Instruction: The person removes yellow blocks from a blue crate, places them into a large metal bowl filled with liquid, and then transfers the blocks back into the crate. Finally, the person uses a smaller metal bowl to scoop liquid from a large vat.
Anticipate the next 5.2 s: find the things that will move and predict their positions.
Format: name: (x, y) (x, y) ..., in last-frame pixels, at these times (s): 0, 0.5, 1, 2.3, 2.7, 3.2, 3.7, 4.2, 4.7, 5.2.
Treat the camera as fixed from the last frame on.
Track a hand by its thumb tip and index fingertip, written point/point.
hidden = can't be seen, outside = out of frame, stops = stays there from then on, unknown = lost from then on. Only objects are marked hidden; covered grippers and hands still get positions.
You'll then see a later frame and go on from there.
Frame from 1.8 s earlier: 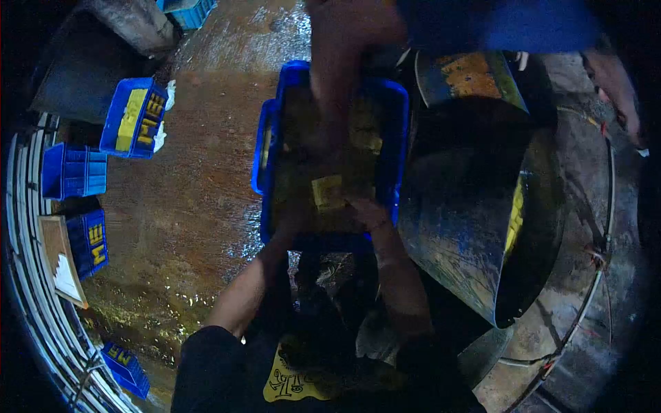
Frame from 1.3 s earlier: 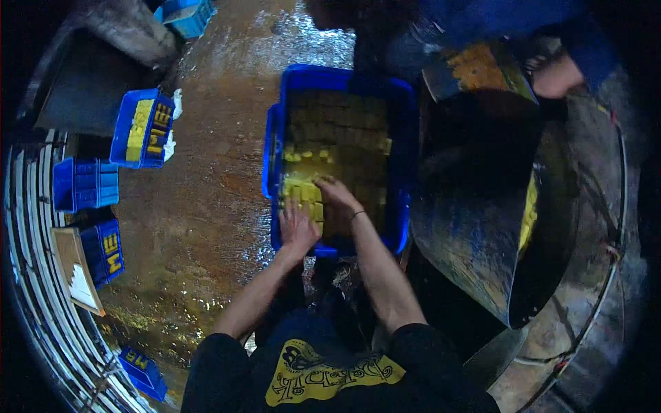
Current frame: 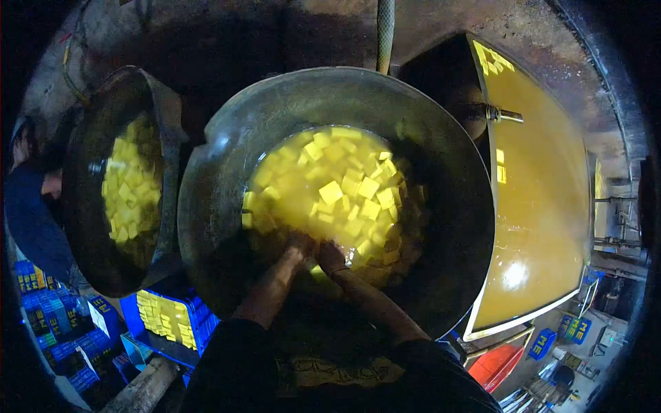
stack of yellow tofu blocks: hidden hidden (328, 200) (283, 162) (268, 149) (149, 252) (145, 327) (154, 359) (166, 337) (176, 331)
left hand: (307, 243)/(308, 239) (327, 216)/(323, 201) (333, 199)/(333, 190) (262, 153)/(284, 141) (244, 139)/(262, 129) (131, 261)/(127, 234) (141, 329)/(141, 317) (152, 349)/(149, 337) (185, 336)/(179, 334) (180, 334)/(173, 338)
right hand: (317, 245)/(325, 235) (340, 193)/(340, 188) (320, 154)/(322, 151) (348, 175)/(348, 164) (337, 183)/(340, 177) (305, 223)/(302, 216) (152, 363)/(143, 352) (141, 363)/(127, 346) (148, 345)/(156, 342) (162, 327)/(165, 316)

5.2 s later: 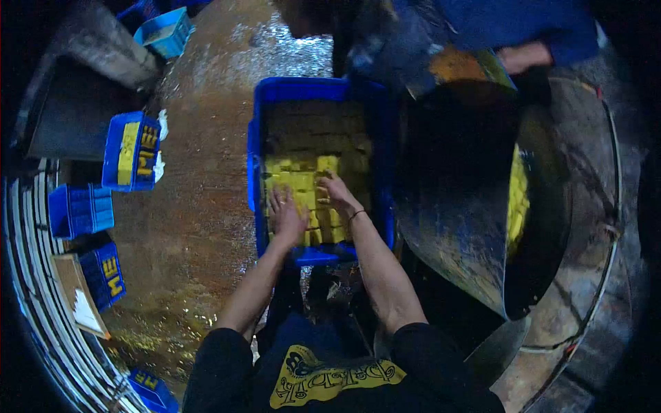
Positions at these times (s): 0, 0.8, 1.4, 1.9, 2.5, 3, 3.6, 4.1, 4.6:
stack of yellow tofu blocks: hidden hidden hidden (455, 320) (477, 315) (466, 334) (491, 325) (523, 337) (513, 336)
left hand: (304, 204)/(285, 183) (485, 358)/(488, 353) (426, 323)/(426, 318) (453, 320)/(456, 316) (478, 318)/(478, 312) (470, 323)/(471, 325) (497, 321)/(495, 321) (533, 330)/(531, 329) (524, 331)/(526, 315)
right hand: (318, 177)/(323, 172) (459, 360)/(462, 355) (410, 338)/(412, 336) (465, 330)/(465, 332) (468, 337)/(469, 331) (472, 340)/(473, 336) (471, 322)/(473, 320) (466, 288)/(469, 286) (491, 345)/(495, 332)

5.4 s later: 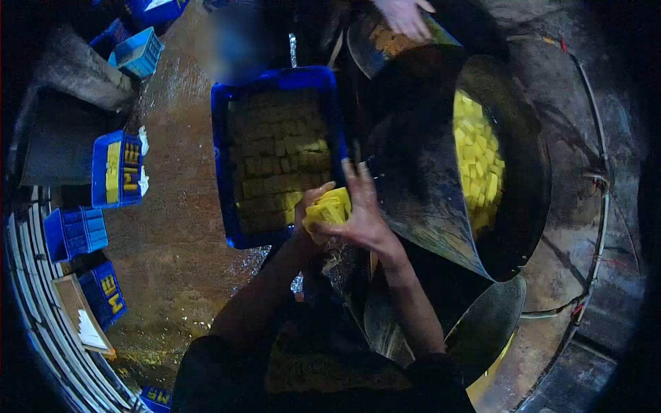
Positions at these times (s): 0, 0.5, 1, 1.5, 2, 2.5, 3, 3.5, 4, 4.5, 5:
stack of yellow tofu blocks: (328, 211) (291, 211) hidden hidden hidden hidden hidden hidden hidden hidden hidden
stack of yellow tofu blocks: hidden hidden hidden hidden hidden hidden (454, 307) (455, 308) (492, 287) (520, 304) (462, 277)
left hand: (320, 193)/(332, 184) (287, 201)/(295, 194) (458, 245)/(463, 228) (418, 332)/(419, 327) (401, 317)/(396, 315) (430, 309)/(431, 301) (455, 310)/(455, 307) (463, 298)/(463, 302) (498, 277)/(499, 283) (527, 291)/(530, 293) (459, 273)/(474, 256)
right hand: (328, 207)/(354, 164) (306, 201)/(317, 188) (457, 323)/(467, 302) (419, 332)/(429, 330) (421, 326)/(418, 323) (452, 296)/(449, 297) (462, 324)/(460, 320) (453, 315)/(456, 306) (447, 296)/(451, 290) (427, 280)/(431, 276) (481, 325)/(488, 311)

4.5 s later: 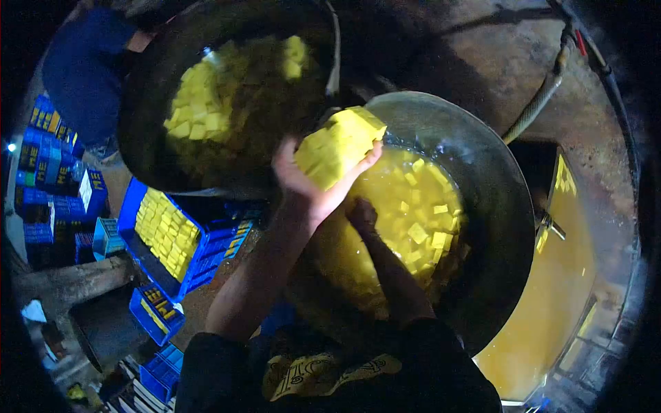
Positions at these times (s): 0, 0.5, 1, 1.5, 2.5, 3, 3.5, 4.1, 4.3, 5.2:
stack of yellow tofu blocks: (339, 148) (158, 234) (147, 263) (154, 274) hidden hidden hidden hidden hidden hidden
stack of yellow tofu blocks: hidden hidden hidden hidden hidden hidden hidden (394, 218) (392, 200) (406, 179)
left hand: (289, 128)/(340, 110) (139, 239)/(154, 208) (147, 251)/(151, 241) (142, 272)/(153, 264) (201, 214)/(186, 196) (384, 246)/(389, 238) (379, 248)/(383, 246) (395, 217)/(403, 203) (399, 198)/(400, 196) (398, 161)/(412, 163)
right hand: (349, 206)/(352, 197) (229, 260)/(228, 232) (136, 272)/(136, 252) (142, 272)/(153, 271) (344, 285)/(349, 262) (404, 246)/(413, 236) (405, 244)/(406, 237) (411, 176)/(414, 178) (430, 183)/(425, 182) (417, 206)/(428, 203)

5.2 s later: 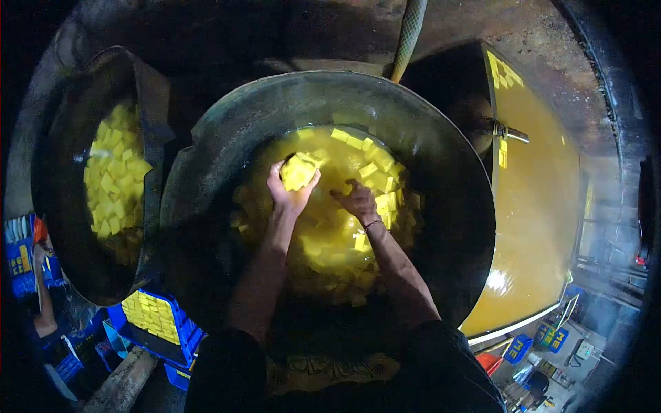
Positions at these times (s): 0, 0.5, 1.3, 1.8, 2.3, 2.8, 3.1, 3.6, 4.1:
stack of yellow tofu blocks: (299, 171) (254, 149) (113, 346) (133, 345) (159, 325) hidden hidden hidden hidden
left hand: (281, 158)/(297, 151) (223, 140)/(244, 121) (108, 353)/(103, 337) (134, 341)/(132, 326) (148, 319)/(155, 310) (154, 307)/(160, 306) (111, 328)/(102, 320) (327, 256)/(321, 254) (334, 231)/(330, 218)
right hand: (334, 186)/(346, 175) (310, 217)/(325, 210) (144, 369)/(131, 353) (129, 357)/(116, 338) (146, 327)/(146, 319) (135, 340)/(133, 322) (158, 373)/(143, 348) (346, 242)/(367, 226) (354, 215)/(353, 212)

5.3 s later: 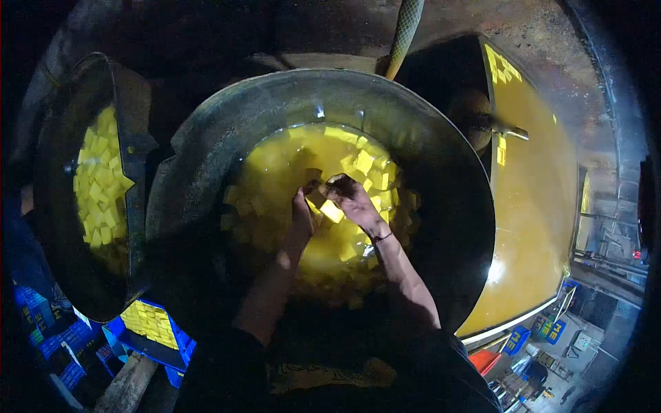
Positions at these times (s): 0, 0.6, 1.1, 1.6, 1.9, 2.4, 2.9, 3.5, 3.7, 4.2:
stack of yellow tofu blocks: (318, 198) (251, 163) (220, 165) (119, 368) (135, 360) (153, 358) (169, 357) (167, 337) (165, 341) (171, 341)
left hand: (306, 181)/(318, 180) (251, 153)/(253, 143) (174, 168)/(202, 141) (114, 375)/(104, 350) (128, 360)/(121, 340) (139, 354)/(137, 343) (148, 382)/(149, 375) (173, 340)/(164, 337) (174, 343)/(166, 347) (178, 348)/(176, 349)
right hand: (330, 196)/(327, 181) (301, 146)/(300, 136) (250, 200)/(259, 194) (194, 329)/(181, 309) (139, 390)/(130, 378) (140, 372)/(130, 354) (155, 360)/(159, 351) (157, 345)/(150, 337) (156, 352)/(151, 343) (163, 347)/(155, 342)

